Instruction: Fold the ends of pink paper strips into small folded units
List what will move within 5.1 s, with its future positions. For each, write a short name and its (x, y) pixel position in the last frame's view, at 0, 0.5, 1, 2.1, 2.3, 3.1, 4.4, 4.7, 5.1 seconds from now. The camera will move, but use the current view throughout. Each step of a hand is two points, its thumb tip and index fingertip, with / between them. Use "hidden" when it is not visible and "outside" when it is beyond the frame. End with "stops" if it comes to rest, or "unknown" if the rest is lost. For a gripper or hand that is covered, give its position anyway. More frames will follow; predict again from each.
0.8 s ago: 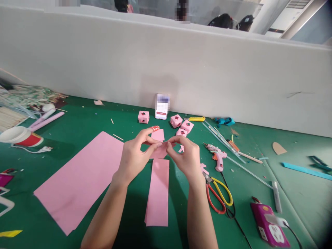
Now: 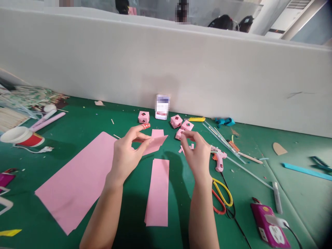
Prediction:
pink paper strip: (154, 145) (157, 147) (155, 148) (159, 147) (159, 148) (160, 146) (171, 144) (166, 147) (161, 151)
left hand: (151, 138)/(148, 128) (153, 141)/(152, 126) (153, 144)/(155, 127) (152, 139)/(147, 125) (155, 142)/(153, 128) (154, 142)/(151, 127) (159, 146)/(159, 125) (160, 147)/(160, 125) (159, 142)/(160, 127)
right hand: (182, 137)/(181, 134) (166, 143)/(163, 143) (162, 144)/(158, 145) (167, 141)/(166, 143) (164, 144)/(162, 144) (171, 142)/(170, 139) (186, 136)/(183, 135) (177, 139)/(175, 136) (170, 142)/(164, 143)

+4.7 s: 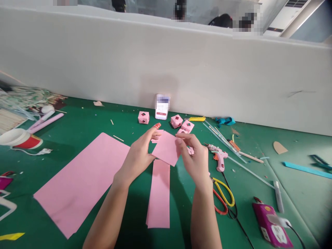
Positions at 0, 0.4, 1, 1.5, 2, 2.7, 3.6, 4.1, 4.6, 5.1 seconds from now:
pink paper strip: (167, 148) (162, 152) (160, 140) (158, 140) (161, 141) (163, 150) (159, 152) (159, 148) (159, 154) (161, 145)
left hand: (161, 148)/(161, 125) (160, 143)/(161, 128) (155, 137)/(148, 125) (155, 137)/(147, 124) (157, 138)/(149, 125) (162, 142)/(154, 126) (158, 142)/(156, 129) (157, 140)/(153, 129) (157, 144)/(160, 131) (154, 139)/(149, 126)
right hand: (179, 140)/(176, 137) (171, 143)/(165, 144) (179, 138)/(186, 135) (167, 145)/(170, 132) (160, 151)/(164, 132) (163, 147)/(163, 147) (174, 144)/(172, 146) (171, 144)/(167, 141) (164, 147)/(162, 149) (171, 146)/(169, 148)

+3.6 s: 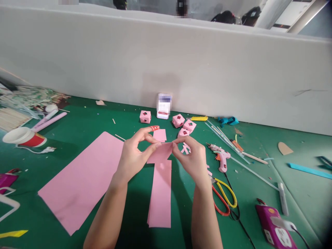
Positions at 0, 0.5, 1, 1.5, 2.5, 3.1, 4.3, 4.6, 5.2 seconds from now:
pink paper strip: (160, 152) (160, 148) (160, 153) (162, 145) (158, 153) (158, 152) (163, 142) (159, 150) (161, 151)
left hand: (160, 142)/(157, 129) (159, 140)/(155, 129) (158, 144)/(162, 130) (155, 139)/(151, 126) (156, 139)/(152, 127) (163, 144)/(156, 125) (157, 137)/(151, 126) (160, 139)/(155, 125) (161, 146)/(162, 130)
right hand: (175, 144)/(174, 146) (173, 144)/(169, 141) (166, 147)/(164, 149) (172, 146)/(170, 148) (177, 143)/(175, 145) (169, 143)/(167, 144) (182, 136)/(179, 137) (174, 139)/(171, 141) (175, 136)/(173, 135)

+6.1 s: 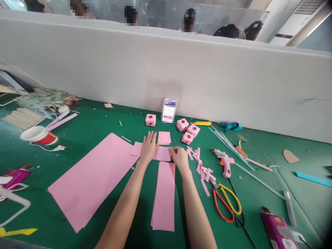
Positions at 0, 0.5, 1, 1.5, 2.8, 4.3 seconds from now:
pink paper strip: (151, 151) (150, 152) (151, 151) (143, 150) (143, 151) (148, 152)
small pink paper square: hidden hidden hidden (165, 155) (168, 156) (184, 165)
right hand: (171, 149)/(171, 153) (172, 151)/(171, 156) (170, 153)/(171, 160) (172, 157)/(171, 162) (176, 157)/(175, 163) (162, 157)/(164, 150)

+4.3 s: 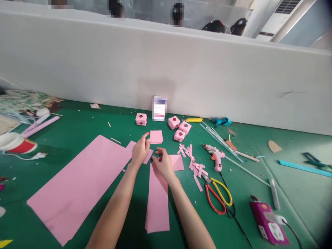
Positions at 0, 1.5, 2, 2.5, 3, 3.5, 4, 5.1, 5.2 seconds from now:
pink paper strip: (139, 152) (139, 151) (160, 141) (158, 150) (163, 155) (163, 152) (163, 151) (166, 150) (167, 151)
left hand: (148, 140)/(148, 133) (147, 139)/(149, 137) (147, 134)/(146, 130) (156, 139)/(142, 122) (164, 141)/(152, 127) (160, 140)/(152, 127) (159, 138)/(146, 126) (163, 143)/(154, 131) (162, 142)/(156, 132)
right hand: (154, 157)/(156, 149) (151, 153)/(150, 156) (167, 146)/(166, 150) (174, 143)/(172, 140) (169, 143)/(171, 139) (176, 141)/(173, 154) (175, 148)/(169, 136) (187, 143)/(184, 141) (188, 142)/(185, 138)

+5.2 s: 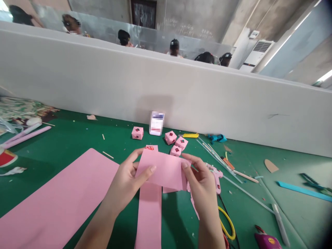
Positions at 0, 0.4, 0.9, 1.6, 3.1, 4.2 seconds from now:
pink paper strip: (162, 170) (162, 158) (168, 156) (161, 168) (159, 175) (161, 173)
left hand: (157, 161)/(151, 149) (150, 155)/(149, 145) (158, 162)/(153, 148) (157, 162)/(155, 154) (164, 166)/(160, 158) (166, 168)/(158, 153)
right hand: (184, 161)/(181, 156) (179, 164)/(180, 154) (181, 160)/(180, 158) (169, 171)/(163, 160) (160, 176)/(163, 163) (171, 162)/(169, 171)

